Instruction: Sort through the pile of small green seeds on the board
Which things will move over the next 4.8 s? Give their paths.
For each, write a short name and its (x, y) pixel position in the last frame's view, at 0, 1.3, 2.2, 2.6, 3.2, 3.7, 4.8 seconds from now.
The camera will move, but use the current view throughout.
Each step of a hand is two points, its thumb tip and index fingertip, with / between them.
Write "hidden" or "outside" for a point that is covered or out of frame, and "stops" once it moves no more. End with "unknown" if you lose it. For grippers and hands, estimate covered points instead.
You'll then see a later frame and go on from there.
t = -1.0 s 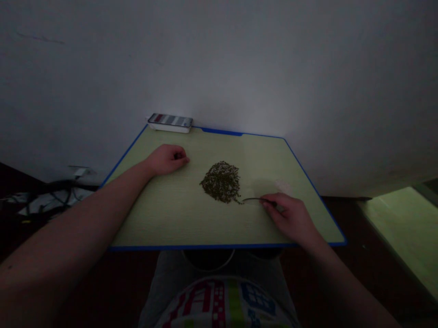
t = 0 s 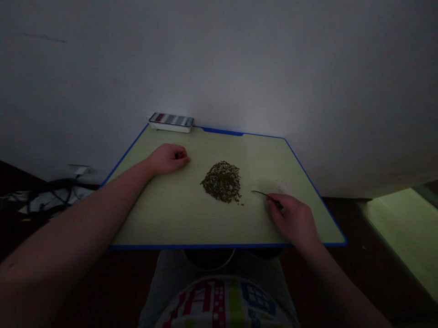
clear plastic protractor: (266, 195) (267, 197) (270, 182) (256, 185) (256, 187) (253, 193) (255, 188)
right hand: (272, 202)/(266, 197) (270, 206)/(264, 199) (275, 189)/(270, 183) (262, 189)/(255, 186) (266, 194)/(259, 191) (262, 200)/(256, 196) (260, 196)/(255, 192)

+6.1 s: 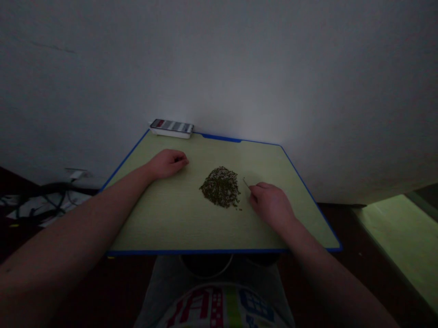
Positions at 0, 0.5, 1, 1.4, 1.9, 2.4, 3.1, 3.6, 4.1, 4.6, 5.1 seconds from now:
clear plastic protractor: (248, 187) (262, 183) (261, 172) (273, 189) (248, 164) (247, 181) (247, 197) (255, 208) (252, 222) (254, 214) (247, 215)
right hand: (254, 193)/(250, 195) (267, 186)/(264, 188) (269, 172)/(262, 173) (284, 188)/(276, 190) (258, 168)/(249, 164) (256, 179)/(247, 177) (258, 195)/(246, 191) (265, 209)/(255, 200) (255, 222)/(253, 212) (260, 212)/(256, 204) (254, 214)/(245, 204)

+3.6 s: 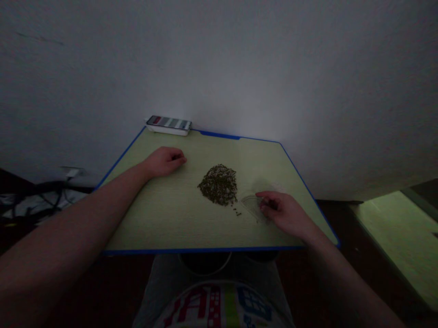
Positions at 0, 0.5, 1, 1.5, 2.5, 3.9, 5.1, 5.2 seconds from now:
clear plastic protractor: (254, 206) (251, 220) (253, 212) (246, 212) (247, 209) (231, 229) (221, 238) (220, 238)
right hand: (264, 207)/(254, 198) (254, 220)/(252, 210) (259, 210)/(255, 202) (253, 212)/(244, 202) (251, 208)/(242, 199) (244, 230)/(230, 224) (233, 235)/(216, 229) (231, 236)/(215, 230)

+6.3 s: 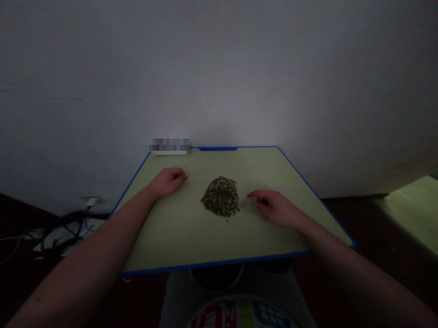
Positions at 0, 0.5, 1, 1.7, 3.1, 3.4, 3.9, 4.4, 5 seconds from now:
clear plastic protractor: (251, 206) (253, 210) (254, 216) (253, 218) (262, 205) (253, 206) (252, 213) (251, 219) (249, 222)
right hand: (257, 202)/(247, 196) (258, 207)/(248, 202) (257, 211)/(246, 207) (258, 214)/(248, 210) (267, 204)/(259, 197) (257, 203)/(248, 197) (255, 209)/(244, 204) (254, 214)/(243, 209) (254, 217)/(242, 211)

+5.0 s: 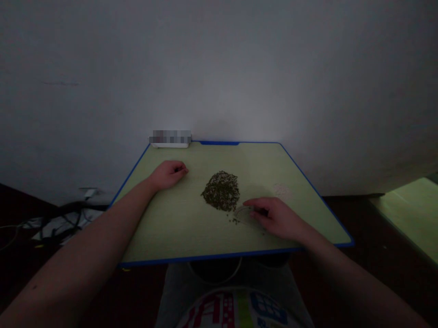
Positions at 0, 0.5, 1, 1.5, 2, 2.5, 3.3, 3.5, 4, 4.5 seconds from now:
clear plastic protractor: (249, 217) (267, 203) (257, 193) (259, 220) (256, 229) (240, 228) (237, 218) (243, 219) (233, 218) (230, 230)
right hand: (254, 212)/(243, 206) (271, 200)/(263, 194) (260, 191)/(251, 186) (263, 214)/(251, 209) (263, 228)/(258, 220) (246, 223)/(243, 216) (244, 214)/(234, 205) (246, 216)/(237, 207) (238, 215)/(229, 207) (236, 227)/(225, 223)

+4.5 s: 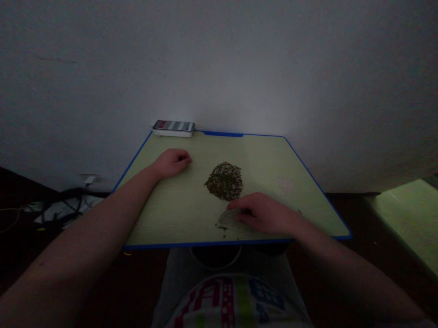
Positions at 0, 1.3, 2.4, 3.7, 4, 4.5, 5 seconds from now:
clear plastic protractor: (232, 220) (218, 232) (213, 232) (219, 234) (227, 232) (203, 226) (217, 234)
right hand: (239, 216)/(227, 213) (224, 225)/(210, 222) (220, 226)/(206, 223) (226, 229)/(212, 225) (236, 226)/(221, 220) (210, 219)/(196, 216) (221, 226)/(207, 224)

